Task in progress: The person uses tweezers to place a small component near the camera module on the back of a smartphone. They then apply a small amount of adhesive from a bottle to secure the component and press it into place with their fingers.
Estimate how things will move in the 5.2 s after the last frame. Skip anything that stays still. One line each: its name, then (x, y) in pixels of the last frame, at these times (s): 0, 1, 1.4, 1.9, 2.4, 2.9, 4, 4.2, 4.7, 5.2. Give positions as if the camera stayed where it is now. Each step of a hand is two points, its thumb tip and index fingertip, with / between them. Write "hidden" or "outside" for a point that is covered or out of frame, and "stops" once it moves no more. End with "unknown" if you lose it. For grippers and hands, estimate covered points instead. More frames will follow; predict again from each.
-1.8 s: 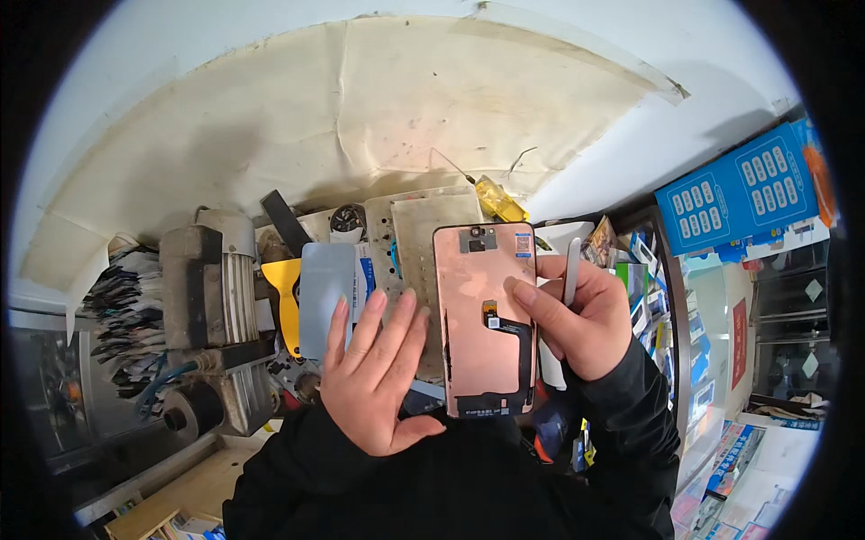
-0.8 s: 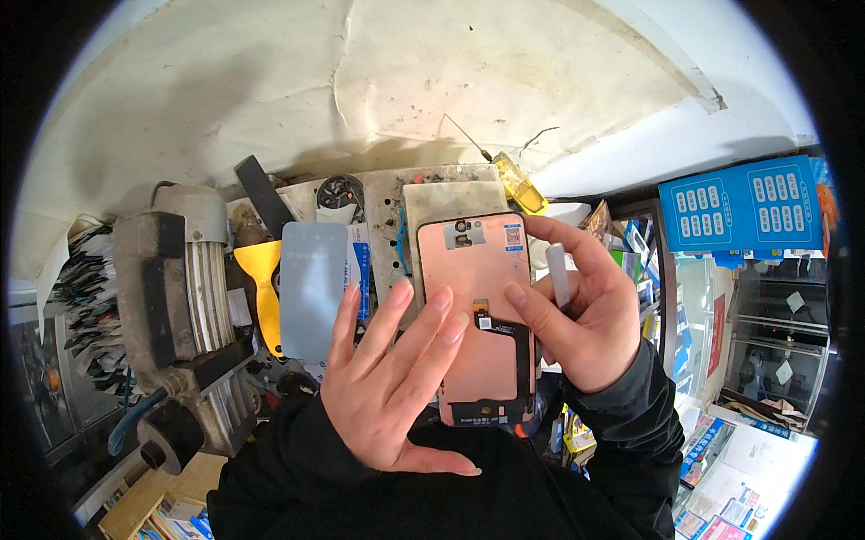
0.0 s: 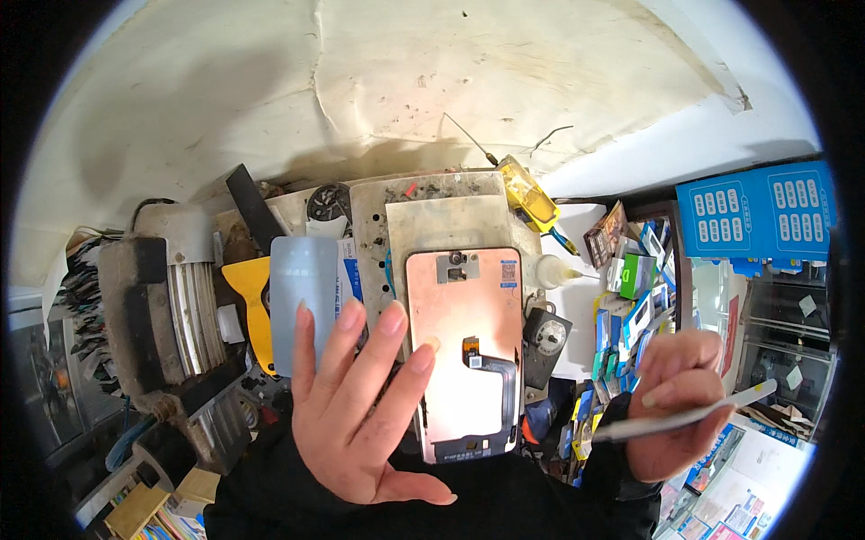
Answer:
metal tweezers: (683, 417) (555, 340) (553, 337) (554, 336) (555, 334) (592, 324) (570, 369) (571, 369) (604, 365) (609, 346)
left hand: (463, 500)/(422, 353) (485, 485)/(443, 341) (488, 479)/(447, 341) (484, 484)/(454, 334) (484, 485)/(449, 336) (485, 487)/(436, 343) (473, 492)/(430, 334) (473, 490)/(428, 334) (473, 491)/(427, 339) (477, 480)/(438, 334)
right hand: (737, 418)/(657, 394) (553, 385)/(556, 337) (554, 377)/(553, 334) (560, 373)/(553, 331) (578, 373)/(567, 330) (608, 369)/(604, 329) (554, 403)/(567, 369) (554, 401)/(567, 370) (607, 409)/(613, 366) (548, 371)/(553, 333)

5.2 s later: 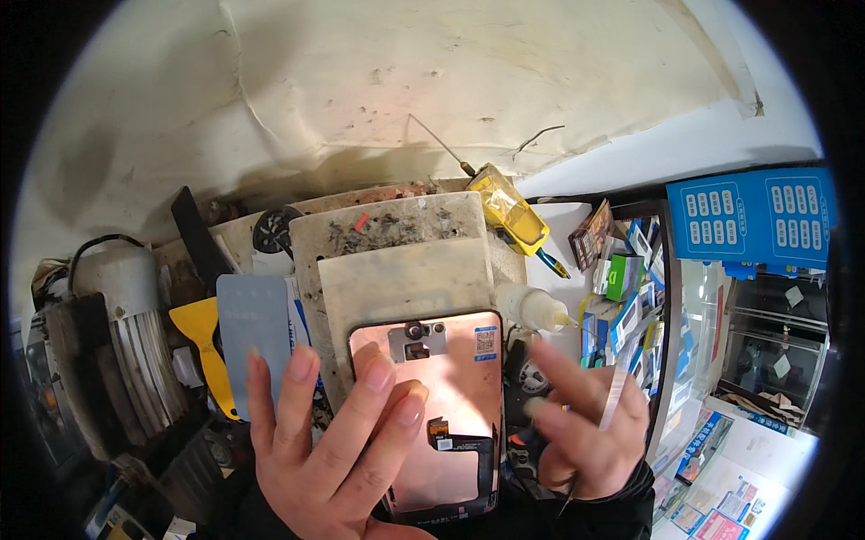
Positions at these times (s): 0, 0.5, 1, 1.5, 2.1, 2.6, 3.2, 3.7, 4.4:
metal tweezers: (604, 423) (595, 422) (521, 427) stops
left hand: outside/(402, 398) outside/(415, 400) outside/(412, 406) outside/(426, 395) unknown
right hand: (531, 447)/(538, 408) outside/(643, 448) (491, 482)/(514, 444) (488, 476)/(508, 439) (485, 470)/(503, 438) (485, 472)/(503, 437) (490, 473)/(507, 436) (495, 473)/(511, 436) (485, 469)/(504, 442)

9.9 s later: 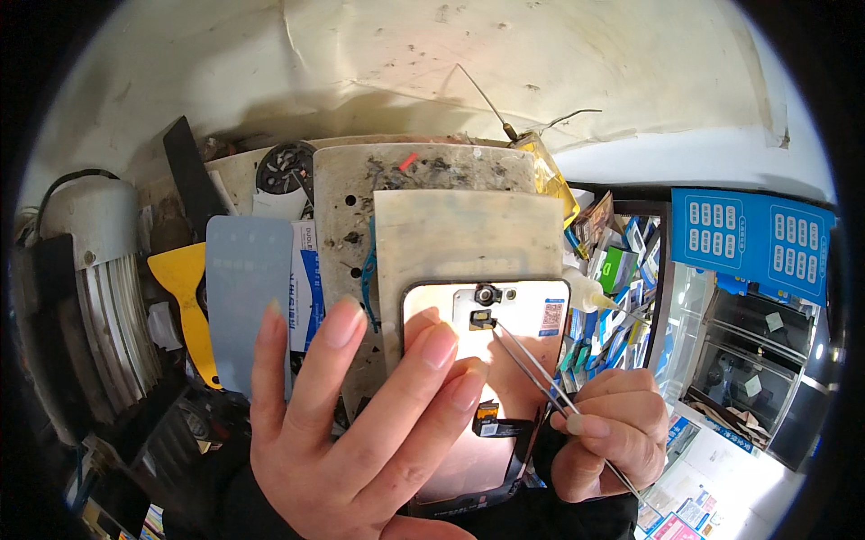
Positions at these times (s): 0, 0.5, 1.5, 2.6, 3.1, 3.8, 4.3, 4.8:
metal tweezers: (569, 412) (564, 409) (543, 422) (540, 423) (541, 423) (536, 424) (535, 424) (583, 403)
left hand: (494, 539)/(450, 377) outside/(431, 389) outside/(418, 386) unknown
right hand: (535, 451)/(566, 425) (528, 453)/(561, 422) (510, 455)/(529, 446) (518, 448)/(524, 449) (517, 450)/(521, 453) (519, 443)/(519, 453) (514, 448)/(521, 461) (577, 458)/(591, 410)

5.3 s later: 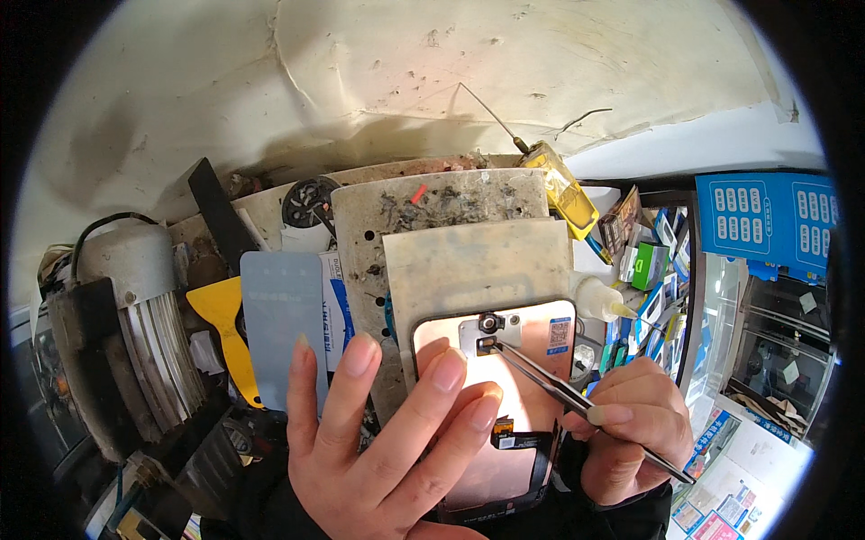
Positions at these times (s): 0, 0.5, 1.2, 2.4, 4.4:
metal tweezers: (595, 413) (664, 455) hidden hidden hidden
needle-tip glue bottle: (597, 300) (597, 300) (594, 300) (633, 412) (634, 407)
left hand: (485, 533)/(482, 386) (490, 525)/(497, 390) (500, 539)/(442, 387) outside/(454, 392) unknown
right hand: (588, 463)/(596, 416) (738, 459)/(686, 448) (564, 324)/(593, 262) (592, 446)/(653, 352) (596, 442)/(659, 345)

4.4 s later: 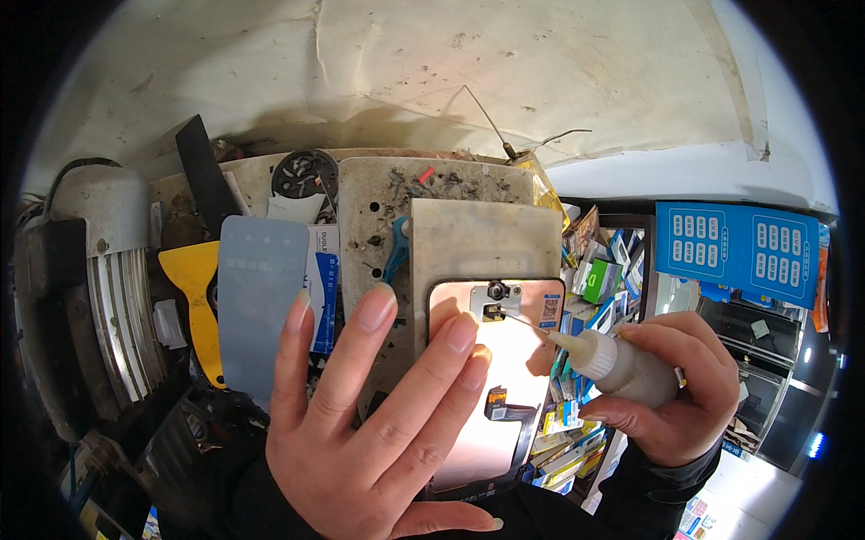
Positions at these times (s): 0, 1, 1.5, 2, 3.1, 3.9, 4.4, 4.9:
needle-tip glue bottle: (623, 369) (629, 372) (628, 371) hidden (627, 368) (625, 369) (650, 378) (676, 386)

